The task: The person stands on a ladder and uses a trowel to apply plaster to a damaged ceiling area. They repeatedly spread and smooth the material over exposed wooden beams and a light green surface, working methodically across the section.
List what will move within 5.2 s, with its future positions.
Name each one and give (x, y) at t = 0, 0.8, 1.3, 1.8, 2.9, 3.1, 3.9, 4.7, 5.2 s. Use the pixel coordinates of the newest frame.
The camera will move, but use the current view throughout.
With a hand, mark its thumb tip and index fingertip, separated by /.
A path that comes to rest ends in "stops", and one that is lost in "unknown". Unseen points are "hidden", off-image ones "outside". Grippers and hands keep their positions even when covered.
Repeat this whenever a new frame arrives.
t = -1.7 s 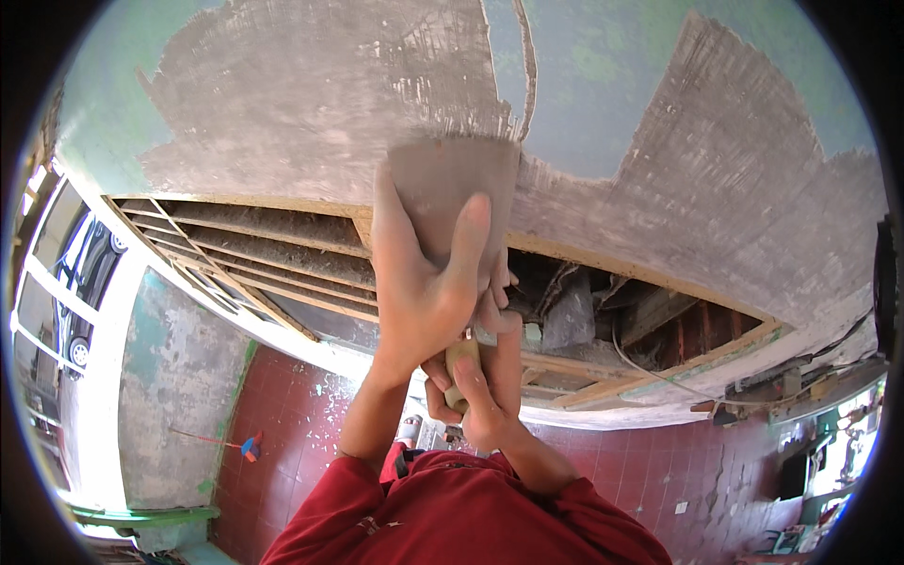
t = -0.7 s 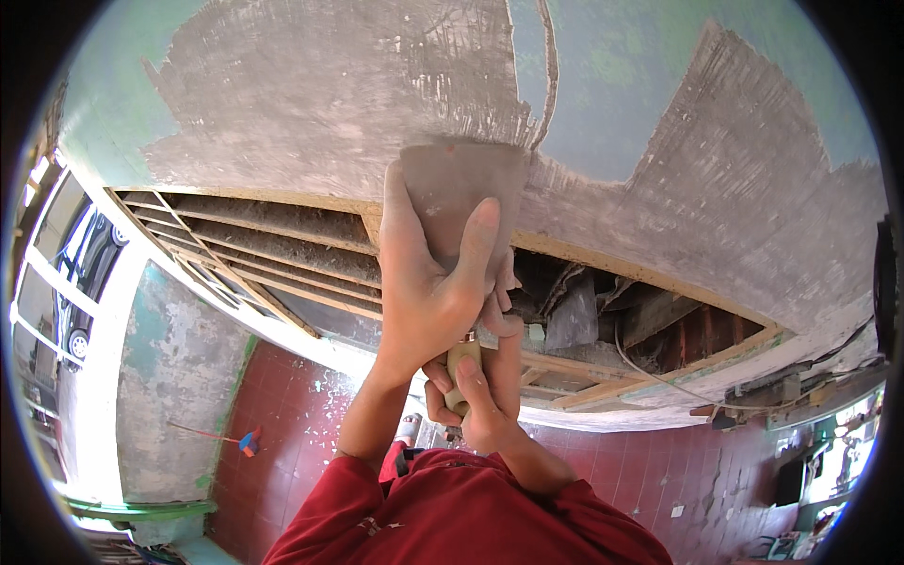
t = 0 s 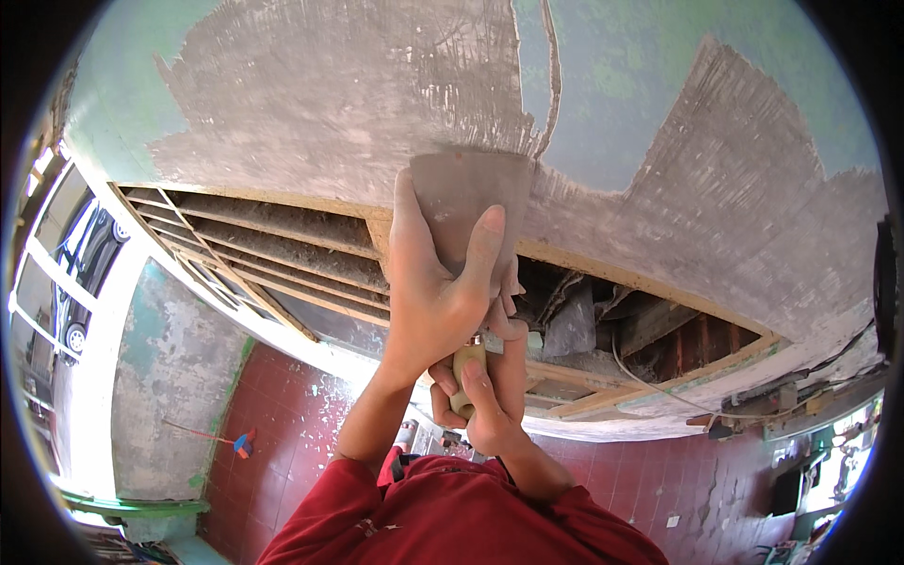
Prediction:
wide metal scraper with wooden handle: (469, 251) (470, 230) (471, 225) (468, 231) (475, 227) (479, 237) (472, 198) (478, 203) (470, 218)
left hand: (502, 204)/(462, 177) (501, 185)/(462, 161) (500, 183)/(463, 161) (500, 181)/(459, 155) (507, 190)/(466, 164) (511, 196)/(470, 166) (502, 152)/(452, 123) (508, 164)/(469, 130) (492, 184)/(467, 171)
right hand: (465, 359)/(481, 288) (471, 352)/(487, 274) (471, 347)/(488, 268) (473, 349)/(482, 276) (478, 351)/(484, 285) (478, 355)/(494, 278) (489, 333)/(488, 259) (466, 372)/(496, 275) (473, 372)/(495, 287)

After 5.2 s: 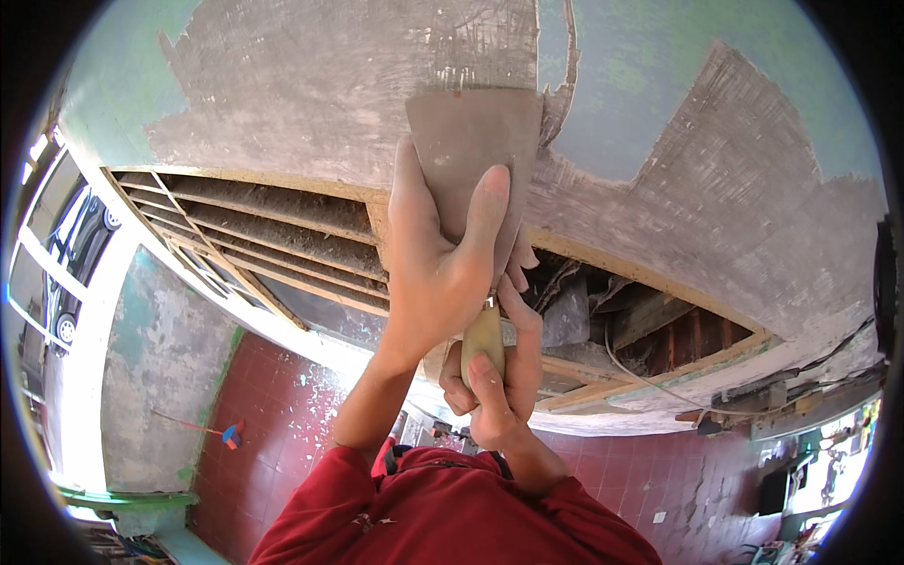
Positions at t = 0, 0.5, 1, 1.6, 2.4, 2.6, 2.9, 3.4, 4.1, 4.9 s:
wide metal scraper with wooden handle: (477, 202) (478, 204) (493, 168) (481, 206) (483, 174) (478, 208) (474, 206) (478, 190) (485, 177) (478, 184)
left hand: (502, 168)/(477, 155) (502, 178)/(477, 158) (527, 152)/(484, 119) (513, 174)/(468, 137) (511, 147)/(491, 123) (505, 158)/(485, 132) (490, 157)/(460, 121) (503, 144)/(477, 127) (511, 127)/(480, 103) (494, 135)/(472, 116)
right hand: (475, 357)/(498, 272) (482, 369)/(499, 288) (489, 352)/(467, 347) (489, 360)/(467, 360) (487, 352)/(464, 349) (484, 362)/(463, 359) (482, 367)/(462, 359) (482, 353)/(462, 350) (498, 350)/(472, 346) (490, 355)/(471, 350)

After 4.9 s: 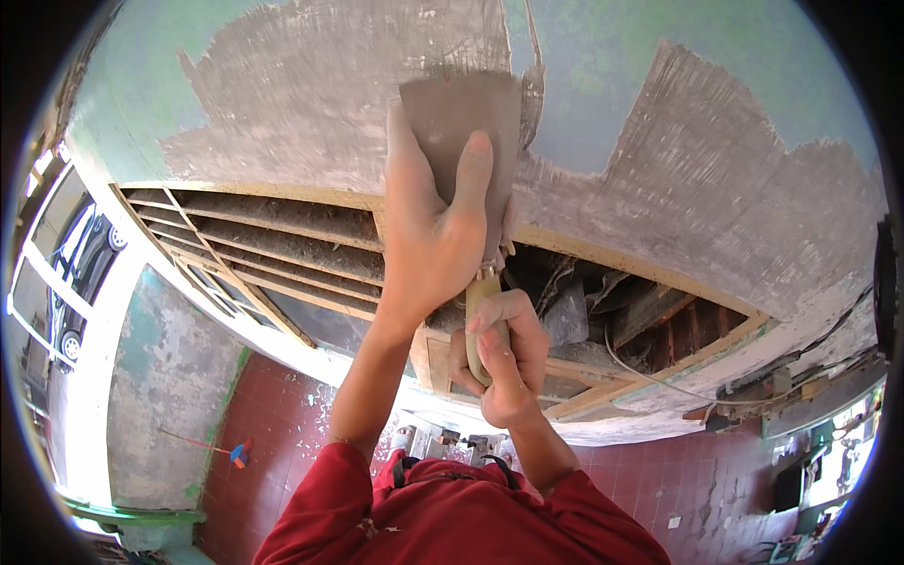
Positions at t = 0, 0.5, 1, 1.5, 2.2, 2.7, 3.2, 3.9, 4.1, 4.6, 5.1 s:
wide metal scraper with wooden handle: (470, 184) (474, 192) (472, 194) (475, 181) (481, 194) (466, 164) (471, 162) (465, 164) (466, 154) (470, 162) (468, 126)
left hand: (482, 142)/(464, 127) (486, 146)/(467, 128) (489, 152)/(466, 132) (492, 143)/(470, 122) (495, 149)/(469, 125) (474, 116)/(446, 98) (485, 123)/(463, 109) (473, 116)/(452, 103) (469, 107)/(438, 87) (471, 114)/(449, 97) (467, 82)/(447, 73)
right hand: (488, 335)/(471, 332) (489, 330)/(471, 328) (489, 337)/(470, 333) (494, 334)/(475, 329) (500, 338)/(479, 334) (491, 320)/(462, 316) (493, 317)/(464, 311) (494, 326)/(465, 314) (494, 318)/(464, 306) (499, 319)/(469, 308) (497, 297)/(463, 286)

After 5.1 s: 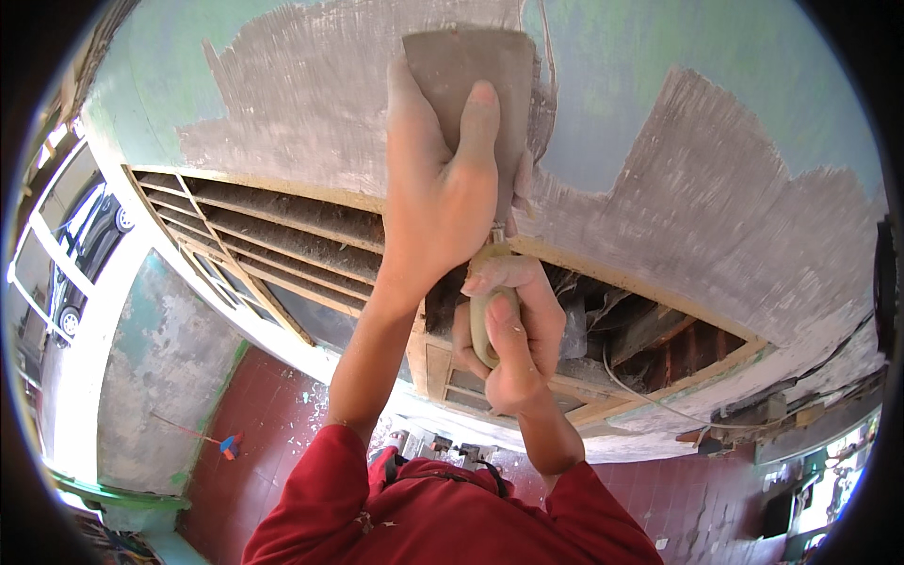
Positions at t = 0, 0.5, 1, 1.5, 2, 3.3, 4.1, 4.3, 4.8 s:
wide metal scraper with wooden handle: (480, 141) (473, 174) (483, 147) (485, 157) (479, 105) (480, 133) (477, 127) (478, 92) (475, 115)
left hand: (482, 99)/(463, 87) (476, 123)/(455, 104) (488, 104)/(467, 93) (490, 99)/(470, 88) (489, 66)/(470, 57) (484, 80)/(466, 69) (486, 67)/(476, 57) (490, 44)/(470, 41) (475, 57)/(463, 51)
right hand: (497, 307)/(466, 295) (491, 329)/(464, 317) (511, 305)/(480, 293) (508, 318)/(478, 307) (508, 278)/(469, 270) (502, 296)/(464, 285) (494, 285)/(458, 271) (496, 254)/(457, 239) (494, 269)/(459, 253)

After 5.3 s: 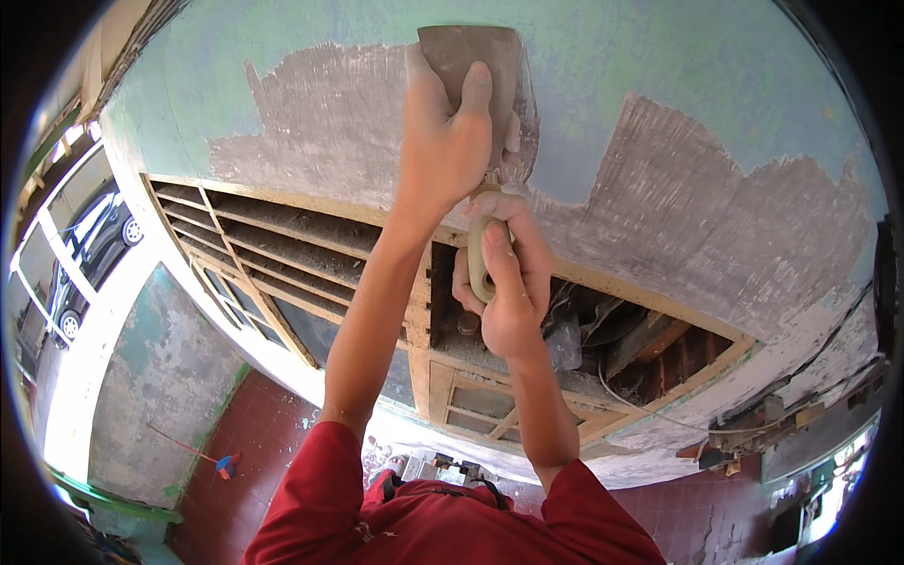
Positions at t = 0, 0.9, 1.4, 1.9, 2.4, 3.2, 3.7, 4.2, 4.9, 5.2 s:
wide metal scraper with wooden handle: (476, 106) (470, 190) (486, 181) (490, 198) (489, 171) (491, 175) (485, 149) (489, 166) (489, 155) (489, 153)
left hand: (484, 76)/(471, 71) (470, 160)/(450, 142) (494, 152)/(465, 134) (494, 166)/(467, 146) (500, 137)/(485, 118) (498, 136)/(473, 119) (493, 116)/(478, 106) (494, 121)/(477, 111) (489, 103)/(476, 97) (487, 107)/(474, 98)
right hand: (495, 229)/(463, 220) (485, 305)/(461, 295) (498, 306)/(471, 299) (506, 319)/(481, 313) (506, 300)/(480, 292) (509, 302)/(484, 295) (513, 280)/(482, 274) (512, 293)/(481, 289) (512, 276)/(482, 268) (517, 276)/(484, 269)

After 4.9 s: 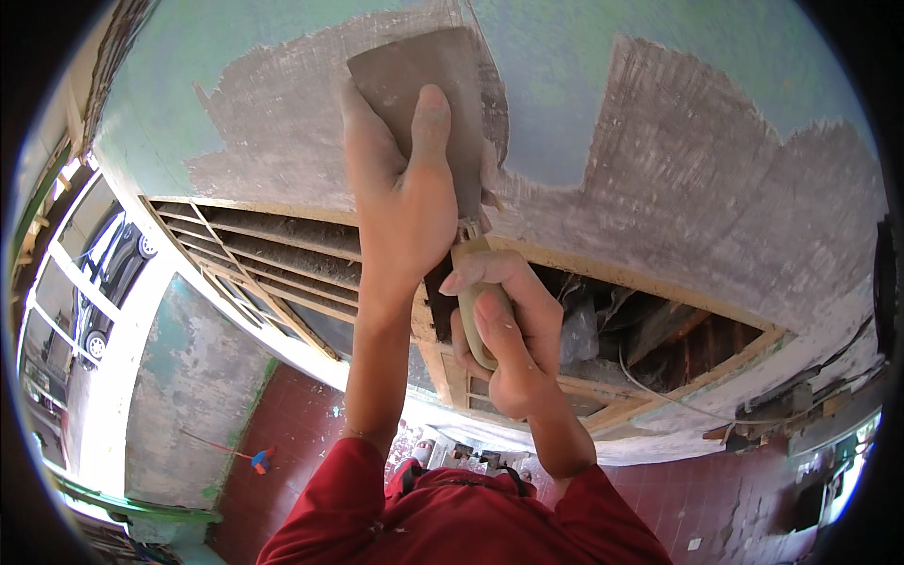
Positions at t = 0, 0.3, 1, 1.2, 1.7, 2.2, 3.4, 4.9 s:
wide metal scraper with wooden handle: (439, 143) (440, 139) (437, 125) (432, 128) (438, 109) (428, 121) (489, 319) (515, 283)
left hand: (431, 76)/(423, 70) (431, 81)/(422, 72) (434, 76)/(422, 68) (428, 72)/(416, 67) (443, 68)/(437, 63) (425, 66)/(419, 64) (491, 301)/(464, 261) (528, 261)/(478, 211)
right hand: (483, 293)/(449, 282) (489, 292)/(451, 284) (491, 276)/(454, 269) (486, 282)/(453, 272) (485, 260)/(449, 254) (477, 275)/(441, 261) (482, 402)/(512, 337) (516, 384)/(531, 319)

